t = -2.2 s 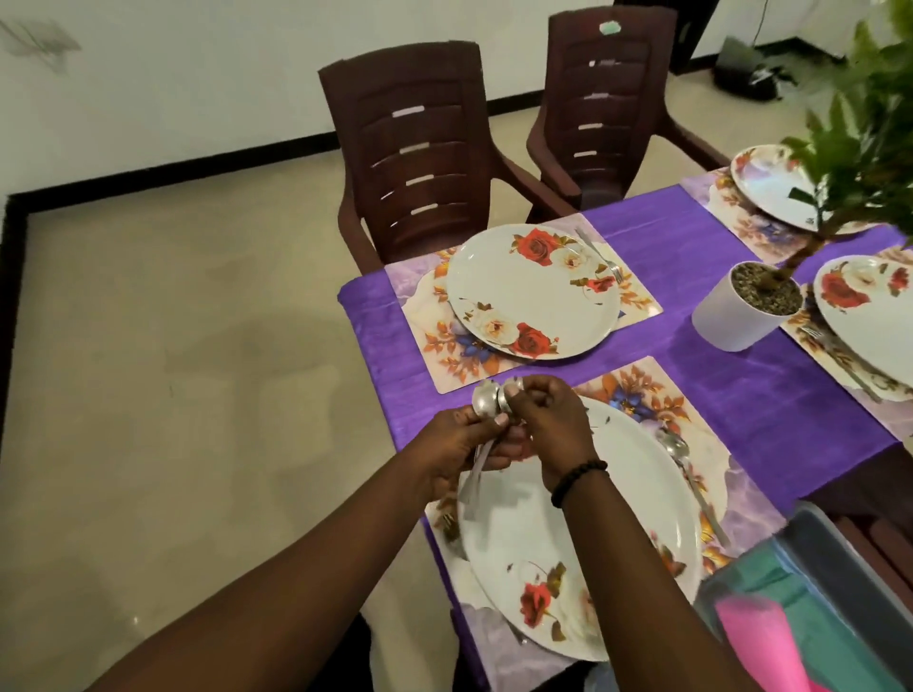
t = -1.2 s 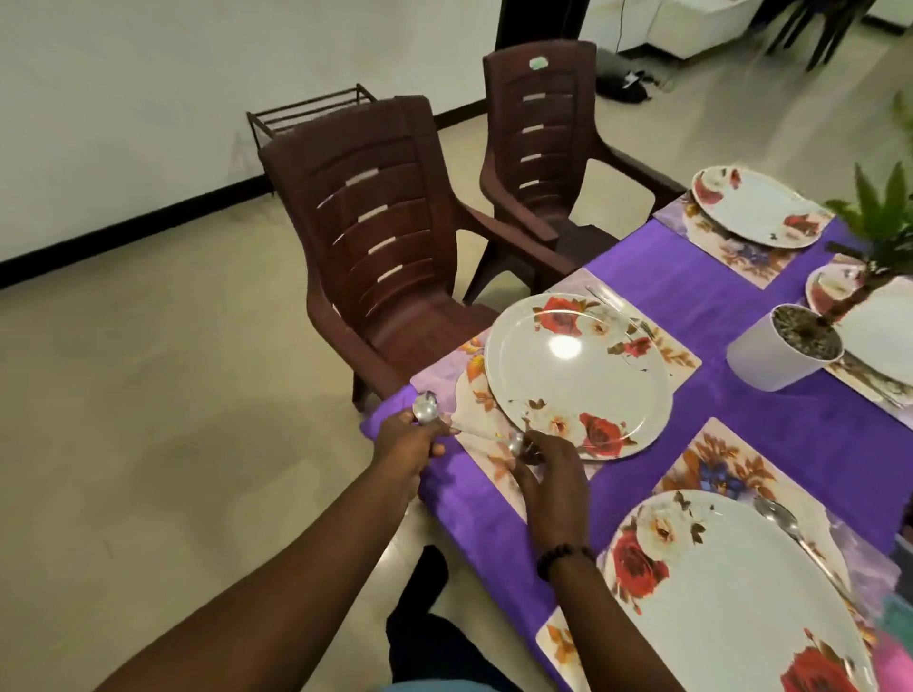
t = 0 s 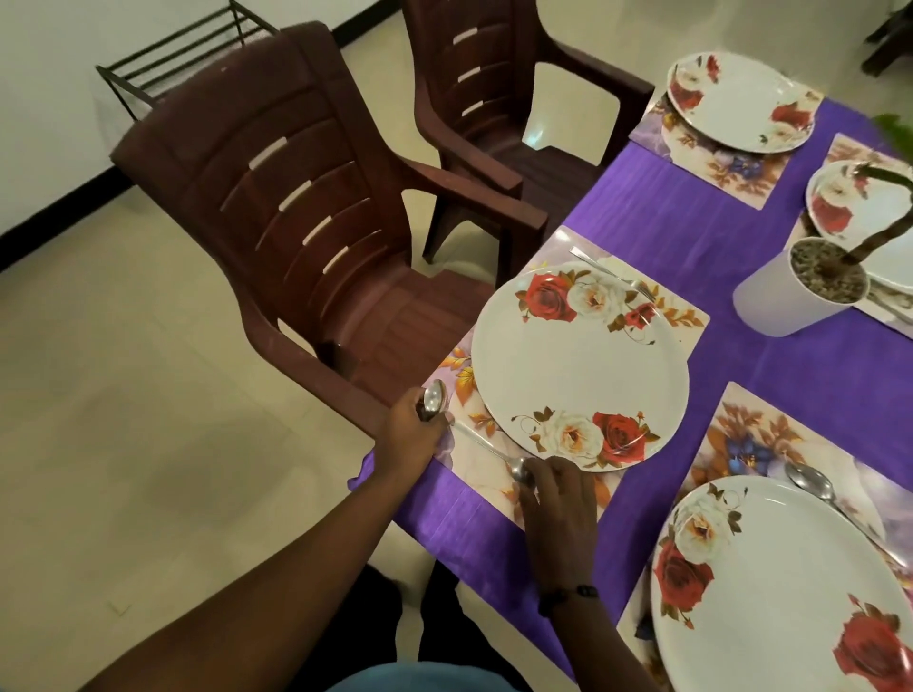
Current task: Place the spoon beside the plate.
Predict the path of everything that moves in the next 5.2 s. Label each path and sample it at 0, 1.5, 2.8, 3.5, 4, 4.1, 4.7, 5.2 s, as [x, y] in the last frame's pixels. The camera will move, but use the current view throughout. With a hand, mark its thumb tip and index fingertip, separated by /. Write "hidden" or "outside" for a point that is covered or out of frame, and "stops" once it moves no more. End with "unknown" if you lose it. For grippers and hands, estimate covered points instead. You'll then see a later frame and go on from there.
metal spoon: [431, 404] [66, 95] outside outside outside outside outside outside
left hand: [445, 408]/[439, 397] [65, 81]/[78, 76] outside outside outside outside outside outside
right hand: [519, 493]/[527, 471] [57, 40]/[76, 32] outside outside outside outside outside outside

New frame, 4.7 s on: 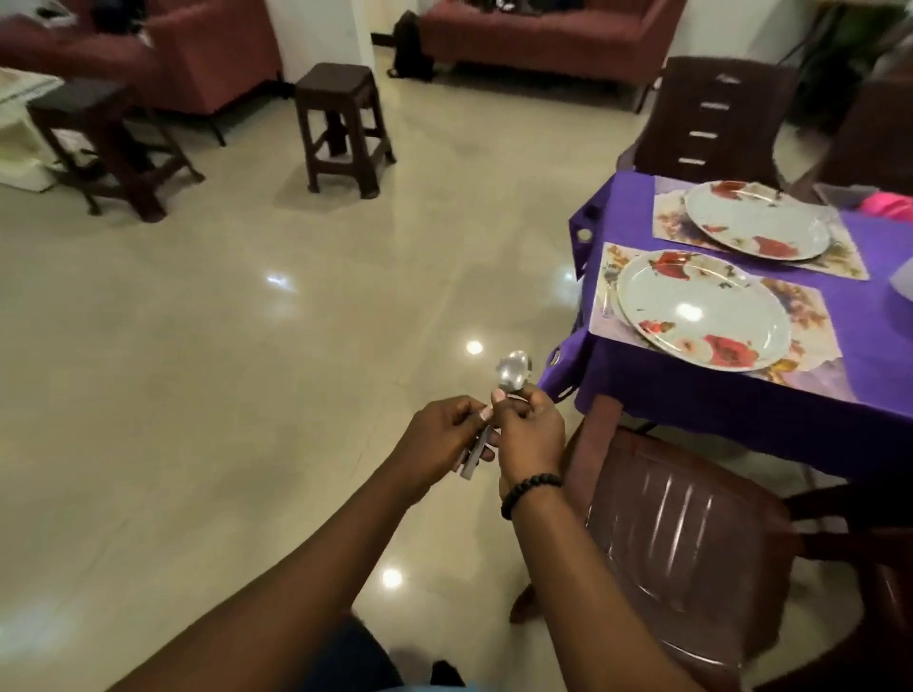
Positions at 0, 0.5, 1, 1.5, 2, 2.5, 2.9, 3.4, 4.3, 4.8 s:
metal spoon: hidden [608, 271] [735, 268] [795, 307] [793, 314] stops
metal spoon: [495, 410] [568, 252] [666, 209] [731, 228] [734, 236] [741, 231] [711, 200] [665, 148] [684, 171] [686, 181]
left hand: [492, 408]/[495, 429] [566, 281]/[571, 296] [653, 247]/[656, 261] [713, 261]/[714, 274] [716, 266]/[715, 278] [720, 260]/[718, 273] [690, 234]/[693, 239] [644, 171]/[647, 170] [666, 183]/[672, 183] [679, 189]/[679, 192]
right hand: [494, 392]/[495, 392] [607, 287]/[634, 270] [729, 287]/[748, 274] [805, 329]/[805, 310] [808, 339]/[807, 321] [819, 282]/[826, 284] [737, 236]/[734, 232] [691, 194]/[692, 192] [678, 211]/[688, 208] [675, 218]/[683, 219]

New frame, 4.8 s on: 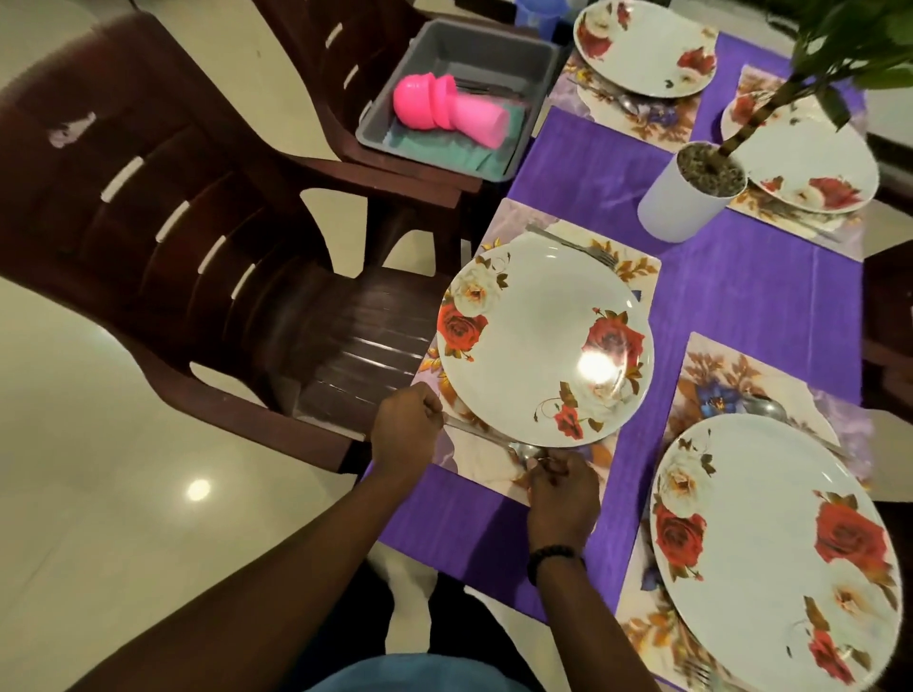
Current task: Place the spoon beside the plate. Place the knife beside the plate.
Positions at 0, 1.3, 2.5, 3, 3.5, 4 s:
metal spoon: [494, 438] [467, 458] hidden hidden hidden hidden
left hand: [433, 409]/[436, 410] [184, 352]/[159, 303] outside outside outside outside
right hand: [536, 466]/[542, 455] [251, 360]/[272, 302] outside outside outside outside

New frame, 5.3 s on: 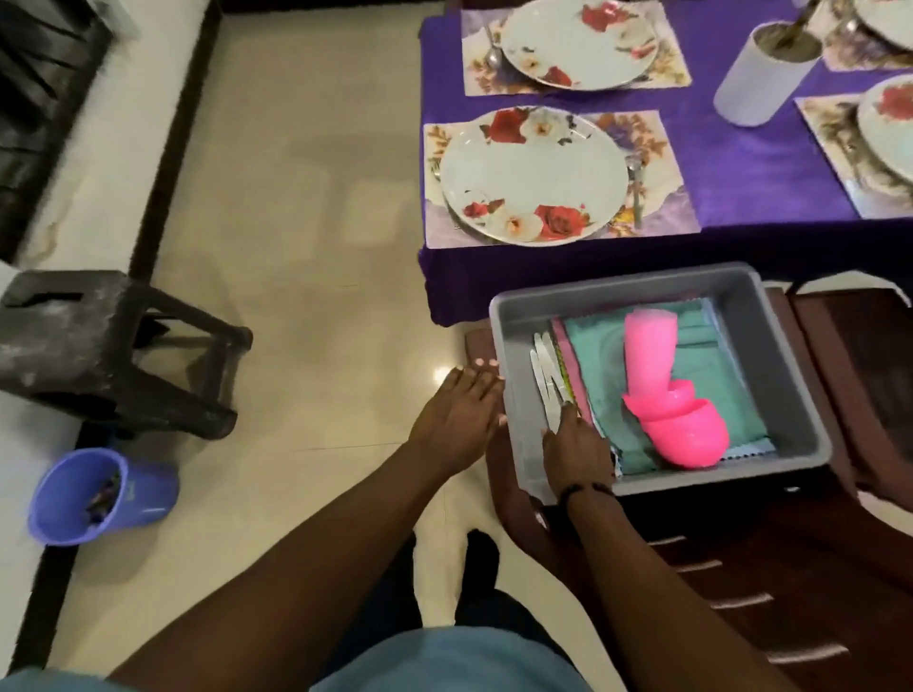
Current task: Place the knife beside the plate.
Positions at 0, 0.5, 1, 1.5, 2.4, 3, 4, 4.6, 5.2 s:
metal table knife: hidden hidden hidden hidden hidden hidden [566, 133] [626, 158] [653, 183]
metal table knife: [546, 378] [546, 378] [542, 367] [525, 374] [522, 248] [429, 179] [483, 138] [537, 145] [534, 142]
left hand: [503, 408]/[502, 368] [510, 361]/[523, 331] [528, 345]/[533, 332] [523, 346]/[522, 336] [532, 249]/[545, 269] [431, 152]/[455, 171] [486, 93]/[506, 117] [554, 103]/[563, 127] [551, 103]/[563, 123]
right hand: [546, 431]/[565, 413] [532, 407]/[552, 392] [563, 402]/[561, 395] [538, 400]/[544, 387] [509, 258]/[518, 253] [433, 183]/[432, 192] [565, 131]/[565, 122] [615, 167]/[628, 153] [663, 195]/[660, 185]

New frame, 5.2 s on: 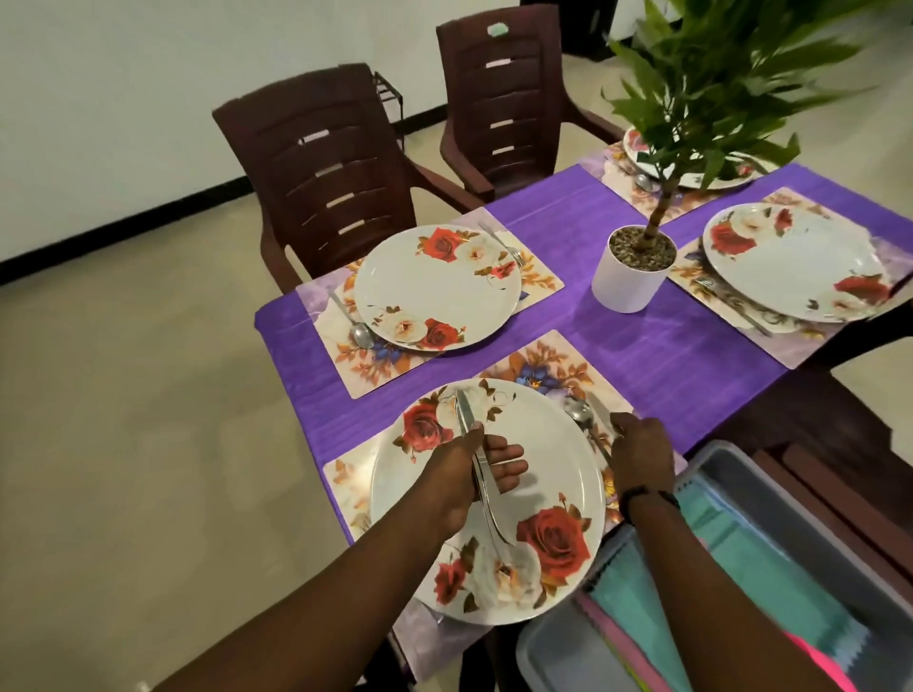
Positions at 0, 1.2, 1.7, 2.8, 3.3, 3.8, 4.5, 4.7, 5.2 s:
metal table knife: [605, 419] [598, 437] [598, 437] [598, 437] [598, 437] [598, 437] hidden hidden hidden
metal table knife: hidden [313, 382] [275, 360] [331, 310] [330, 331] [329, 325] [301, 304] [301, 304] hidden
metal table knife: hidden hidden hidden hidden hidden hidden [227, 213] [224, 175] [230, 64]
metal table knife: [481, 468] [276, 424] [218, 392] [273, 281] [256, 274] [260, 264] [227, 215] [221, 174] [227, 64]
left hand: [482, 426]/[510, 447] [295, 392]/[317, 403] [246, 359]/[253, 370] [294, 252]/[308, 275] [283, 252]/[287, 273] [284, 241]/[291, 262] [243, 202]/[251, 207] [239, 159]/[248, 170] [241, 44]/[250, 58]
right hand: [634, 447]/[617, 425] [324, 367]/[326, 363] [306, 342]/[309, 317] [338, 304]/[377, 299] [326, 326]/[359, 343] [331, 324]/[362, 348] [242, 181]/[242, 188] [234, 146]/[239, 145] [244, 43]/[241, 36]

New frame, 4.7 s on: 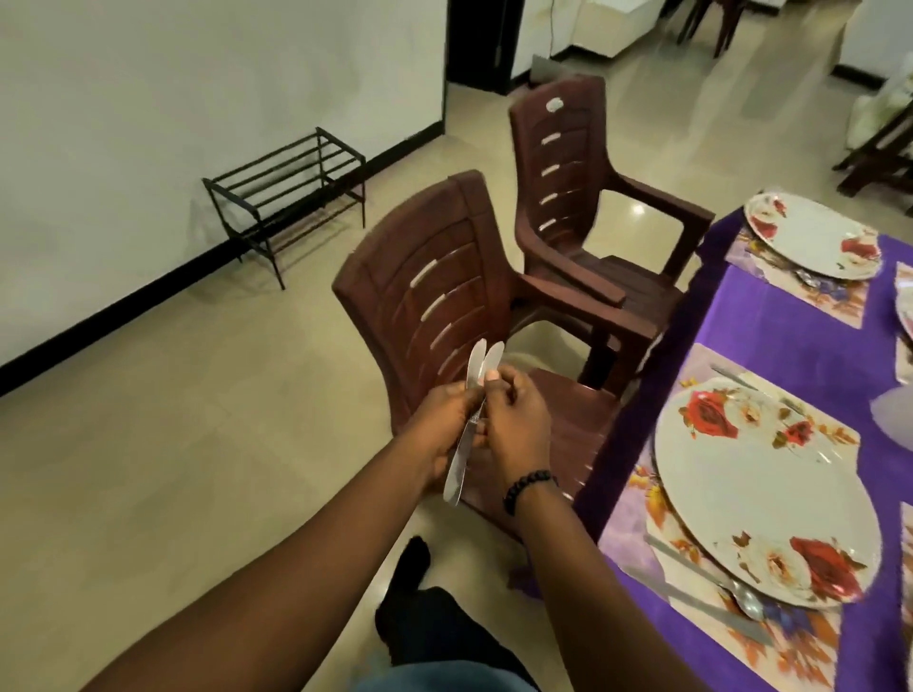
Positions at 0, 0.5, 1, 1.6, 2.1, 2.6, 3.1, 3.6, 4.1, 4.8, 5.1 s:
metal table knife: [474, 418] [369, 215] [347, 154] [357, 90] [444, 24] [524, 25] [625, 33] [705, 74] [760, 94] [848, 182] [814, 222]
metal table knife: [465, 417] [362, 215] [341, 153] [353, 89] [442, 26] [522, 24] [623, 35] [700, 78] [754, 100] [829, 175] [831, 203]
left hand: [492, 387]/[505, 399] [386, 184]/[397, 202] [355, 128]/[368, 156] [368, 69]/[379, 90] [450, 10]/[460, 24] [531, 16]/[536, 23] [633, 26]/[637, 37] [711, 72]/[711, 82] [765, 95]/[762, 104] [851, 173]/[841, 181] [854, 203]/[838, 212]
right hand: [492, 373]/[487, 366] [388, 182]/[385, 173] [363, 128]/[358, 131] [369, 70]/[368, 75] [437, 23]/[443, 31] [519, 27]/[520, 32] [619, 33]/[617, 39] [697, 73]/[701, 74] [741, 99]/[758, 93] [829, 178]/[842, 183] [796, 215]/[809, 221]

